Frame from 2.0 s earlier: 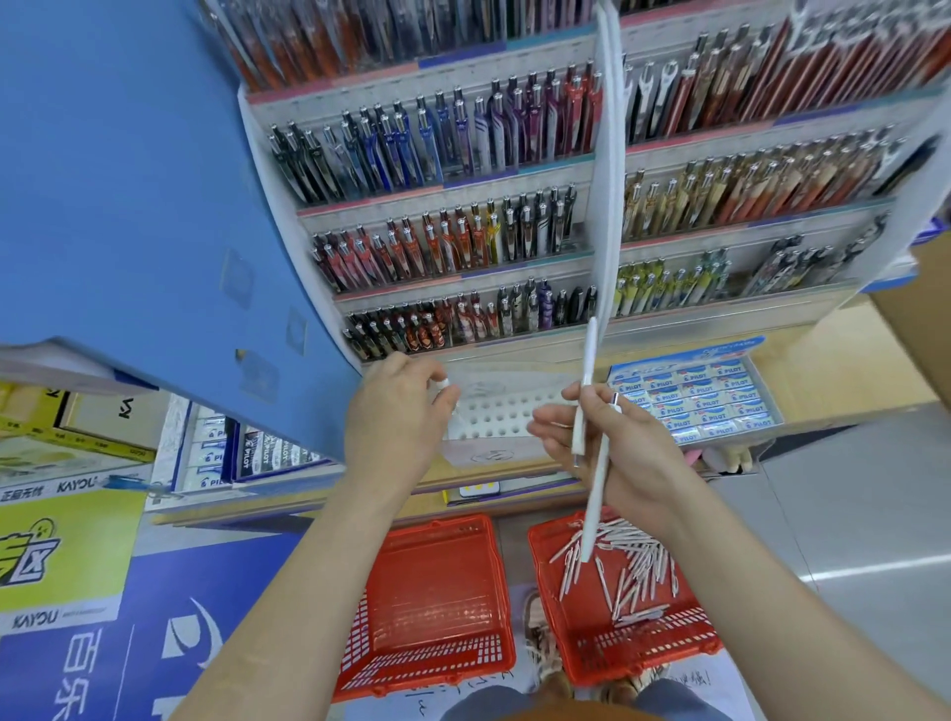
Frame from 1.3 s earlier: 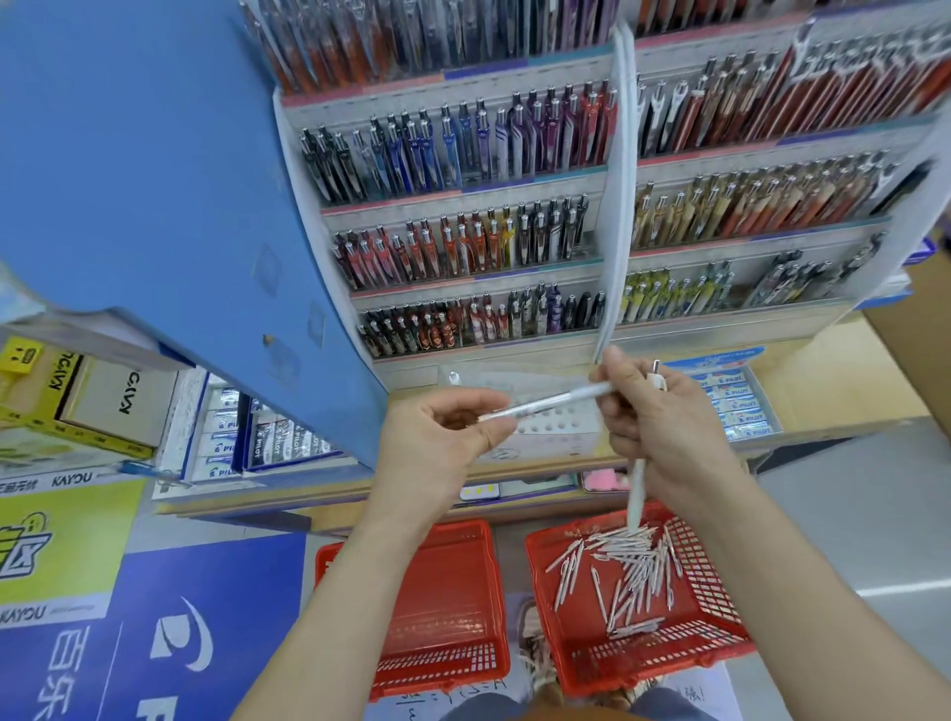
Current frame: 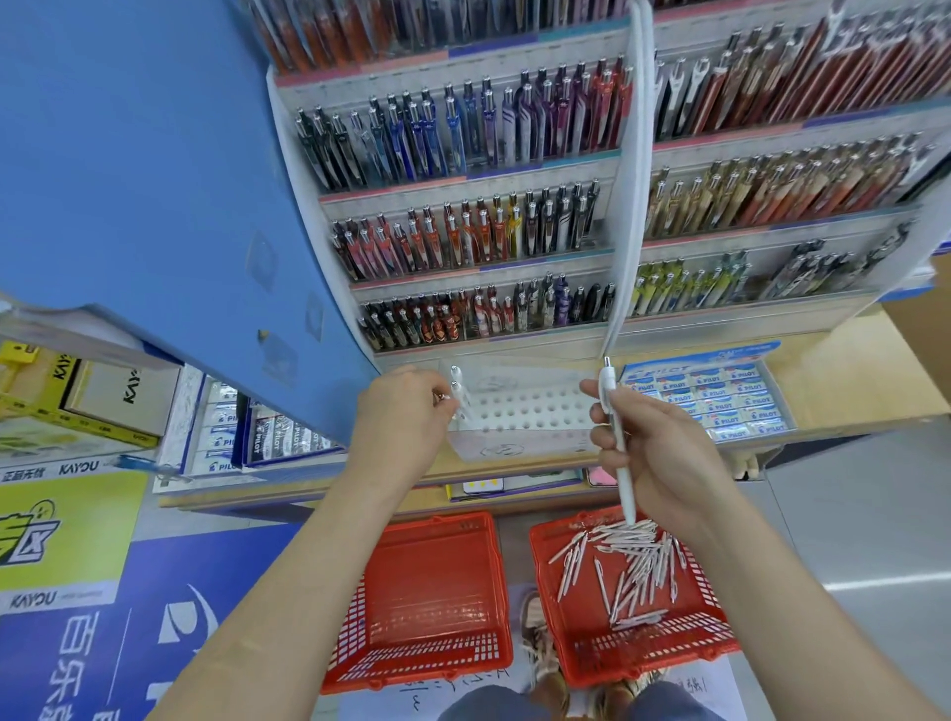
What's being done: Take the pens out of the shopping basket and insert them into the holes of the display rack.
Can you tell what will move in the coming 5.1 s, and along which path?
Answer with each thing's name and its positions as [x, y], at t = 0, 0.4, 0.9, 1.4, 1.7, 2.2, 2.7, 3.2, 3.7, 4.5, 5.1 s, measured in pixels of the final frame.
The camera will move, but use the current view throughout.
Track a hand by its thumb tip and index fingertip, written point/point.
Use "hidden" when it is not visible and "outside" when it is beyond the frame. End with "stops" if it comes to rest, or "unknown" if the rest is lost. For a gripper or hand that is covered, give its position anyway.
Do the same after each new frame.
white pen: [618, 442] [599, 430] [559, 423] [448, 394] [452, 387] [462, 380] [458, 367] hidden hidden hidden hidden
left hand: [454, 391]/[453, 389] [467, 397]/[457, 395] [512, 378]/[519, 372] [432, 371]/[435, 372] [453, 354]/[450, 359] [472, 358]/[465, 356] [466, 353]/[458, 342] [581, 499]/[579, 513] [627, 621]/[635, 611] [575, 576]/[565, 558] [638, 577]/[638, 582]
right hand: [604, 389]/[577, 386] [582, 389]/[554, 407] [555, 404]/[541, 416] [586, 422]/[581, 418] [582, 427]/[581, 431] [580, 423]/[581, 419] [575, 414]/[573, 404] [710, 495]/[695, 492] [742, 582]/[733, 575] [654, 571]/[669, 569] [659, 579]/[664, 578]

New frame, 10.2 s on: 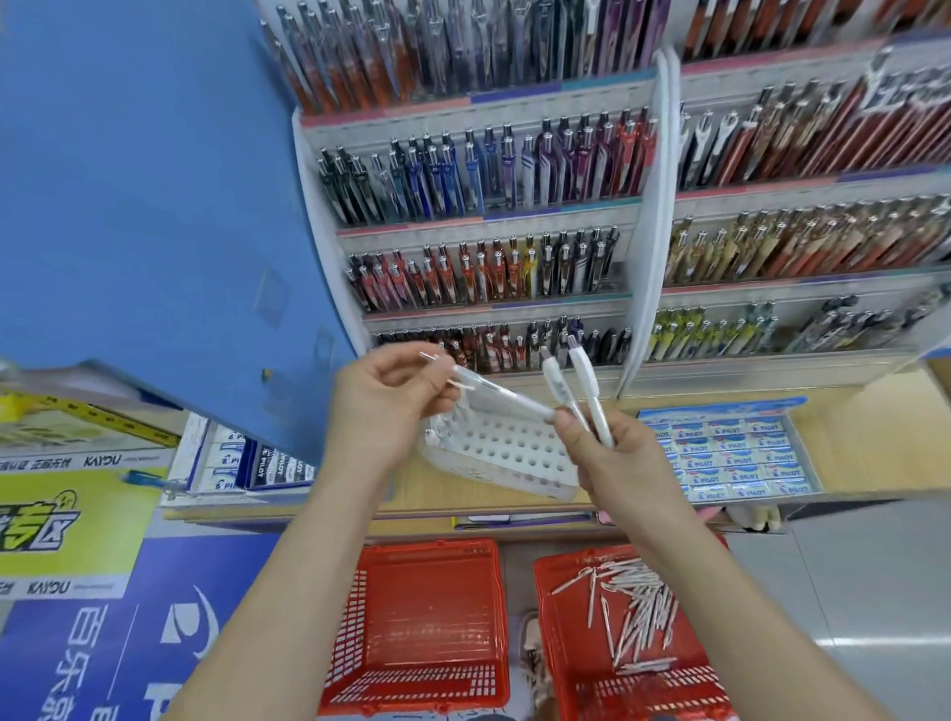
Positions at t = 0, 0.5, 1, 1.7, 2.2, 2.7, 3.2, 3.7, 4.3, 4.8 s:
white pen: [498, 392] [449, 400] [454, 400] hidden hidden hidden hidden hidden hidden hidden
white pen: [565, 398] [582, 418] [571, 426] [543, 438] [466, 389] [466, 398] [477, 396] hidden hidden hidden
white pen: [591, 394] [601, 420] [597, 426] [581, 425] [595, 436] [579, 436] [572, 433] [562, 437] [476, 394] [486, 403]
left hand: [448, 364]/[449, 354] [449, 386]/[452, 386] [461, 390]/[457, 385] [520, 410]/[522, 399] [445, 362]/[454, 366] [470, 377]/[469, 372] [486, 379]/[476, 375] [525, 400]/[529, 400] [470, 364]/[475, 361] [493, 383]/[490, 380]
right hand: [559, 412]/[552, 433] [587, 440]/[579, 462] [580, 444]/[567, 441] [566, 448]/[545, 462] [612, 463]/[595, 471] [595, 460]/[582, 459] [586, 460]/[578, 452] [580, 454]/[568, 449] [577, 447]/[577, 444] [575, 452]/[581, 444]

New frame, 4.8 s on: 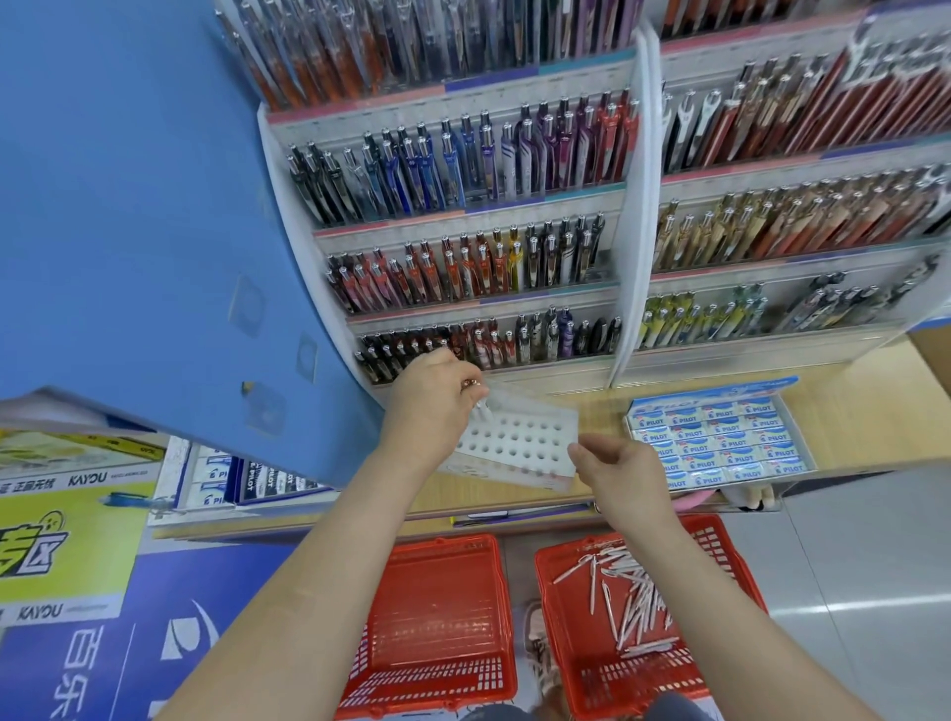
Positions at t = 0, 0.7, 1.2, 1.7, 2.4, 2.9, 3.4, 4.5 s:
white pen: hidden hidden hidden hidden hidden [684, 592] [826, 572] [610, 435]
white pen: hidden hidden hidden hidden hidden [688, 604] [841, 594] [684, 402]
white pen: hidden hidden hidden hidden hidden [710, 605] [882, 577] [694, 395]
white pen: hidden hidden hidden hidden hidden [704, 633] [870, 639] [731, 435]
left hand: [484, 380]/[481, 377] [521, 389]/[529, 384] [672, 590]/[692, 588] [636, 590]/[638, 579] [618, 580]/[611, 578] [679, 609]/[690, 617] [821, 607]/[846, 609] [578, 400]/[583, 418]
right hand: [571, 445]/[576, 436] [691, 443]/[674, 434] [831, 613]/[823, 609] [692, 612]/[689, 605] [655, 593]/[660, 605] [699, 599]/[699, 605] [823, 572]/[831, 586] [652, 460]/[679, 461]

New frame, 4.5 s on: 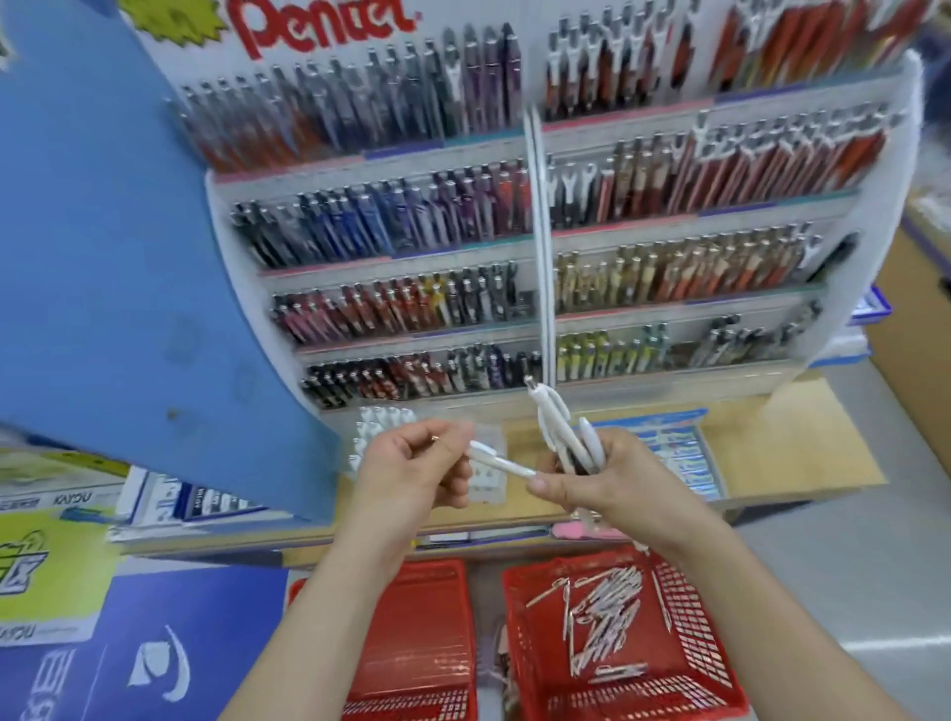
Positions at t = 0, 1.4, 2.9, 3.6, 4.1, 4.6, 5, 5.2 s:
white pen: [493, 459] [380, 420] hidden hidden hidden hidden hidden hidden
white pen: [556, 431] [508, 433] [410, 419] [411, 415] [422, 419] hidden hidden hidden
white pen: [565, 425] [526, 406] [521, 397] [506, 406] [482, 416] [456, 421] [373, 421] [364, 429]
white pen: [593, 461] [533, 487] [556, 489] [549, 493] [545, 496] [545, 489] [523, 468] [514, 465]
left hand: [469, 428]/[476, 444] [385, 412]/[384, 406] [407, 388]/[411, 387] [410, 383]/[409, 384] [430, 402]/[423, 400] [414, 387]/[432, 397] [338, 402]/[339, 397] [357, 412]/[362, 414]
right hand: [524, 483]/[551, 484] [501, 431]/[484, 423] [523, 430]/[504, 427] [516, 437]/[494, 434] [500, 444]/[506, 455] [490, 437]/[482, 452] [518, 422]/[495, 429] [532, 413]/[498, 441]

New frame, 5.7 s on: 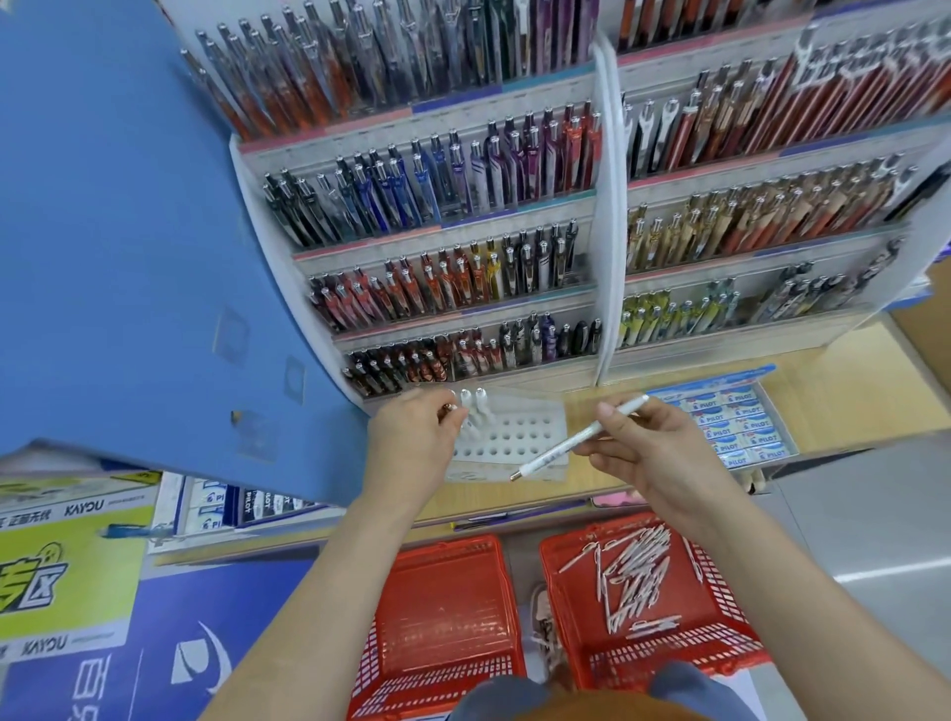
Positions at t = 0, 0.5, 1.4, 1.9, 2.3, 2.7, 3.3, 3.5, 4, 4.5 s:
white pen: [580, 437] [568, 427] [486, 431] [431, 432] [438, 428] [450, 415] [473, 413] [474, 413] hidden hidden
left hand: [464, 404]/[459, 399] [473, 404]/[466, 401] [439, 420]/[442, 415] [417, 411]/[417, 421] [441, 405]/[427, 420] [443, 412]/[458, 407] [473, 411]/[478, 397] [475, 412]/[480, 397] [591, 421]/[580, 447] [665, 604]/[669, 612]
right hand: [597, 409]/[598, 414] [608, 392]/[598, 403] [539, 431]/[541, 415] [552, 445]/[559, 428] [552, 449]/[559, 432] [552, 446]/[559, 430] [551, 445]/[560, 429] [551, 446]/[560, 433] [766, 429]/[753, 421] [781, 618]/[773, 611]

